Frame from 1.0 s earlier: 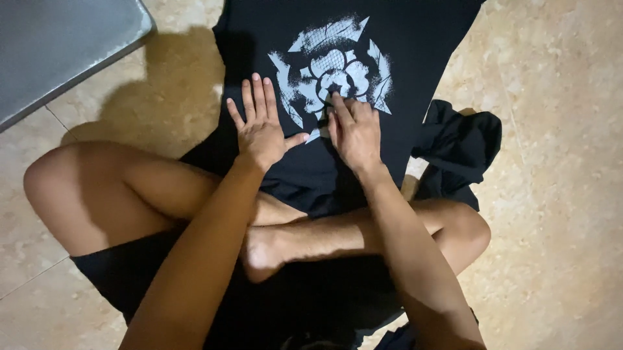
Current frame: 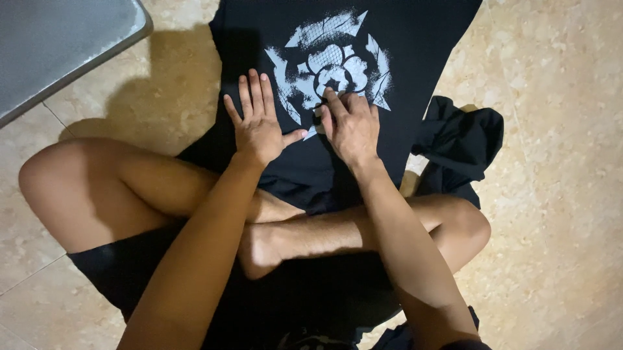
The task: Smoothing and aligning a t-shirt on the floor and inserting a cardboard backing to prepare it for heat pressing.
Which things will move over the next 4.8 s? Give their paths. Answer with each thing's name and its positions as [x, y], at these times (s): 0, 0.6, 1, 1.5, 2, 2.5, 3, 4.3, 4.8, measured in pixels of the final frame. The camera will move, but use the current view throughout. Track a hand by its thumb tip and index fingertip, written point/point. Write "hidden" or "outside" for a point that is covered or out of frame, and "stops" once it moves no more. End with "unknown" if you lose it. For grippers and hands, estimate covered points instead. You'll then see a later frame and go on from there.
left hand: [304, 132]/[264, 76] [306, 133]/[265, 76] [305, 133]/[264, 77] [305, 133]/[265, 78] [308, 117]/[279, 72] [323, 92]/[329, 61] [329, 88]/[322, 52] [326, 92]/[319, 52] [325, 92]/[317, 52]
right hand: [323, 109]/[326, 89] [315, 121]/[316, 93] [315, 122]/[316, 92] [317, 119]/[320, 89] [321, 119]/[322, 94] [354, 90]/[378, 60] [353, 90]/[377, 60] [342, 91]/[373, 60] [341, 90]/[371, 59]

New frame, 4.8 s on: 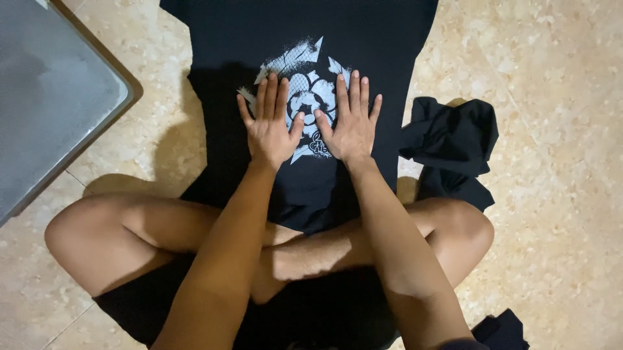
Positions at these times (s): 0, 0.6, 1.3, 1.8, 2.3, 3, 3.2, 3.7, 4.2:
black t-shirt panel with white flower print: [306, 109] [306, 109] [306, 109] [306, 109] [306, 109] [306, 109] [306, 109] [300, 107] [311, 130]
left hand: [303, 114]/[286, 79] [304, 156]/[282, 124] [286, 175]/[278, 148] [284, 176]/[276, 148] [279, 156]/[272, 140] [258, 104]/[247, 83] [304, 101]/[300, 66] [307, 6]/outside [327, 39]/[312, 48]
right hand: [315, 110]/[339, 75] [314, 111]/[339, 75] [352, 110]/[375, 84] [349, 107]/[371, 84] [326, 114]/[325, 109] [389, 84]/[411, 72] [386, 54]/[405, 34] outside [379, 39]/[362, 50]

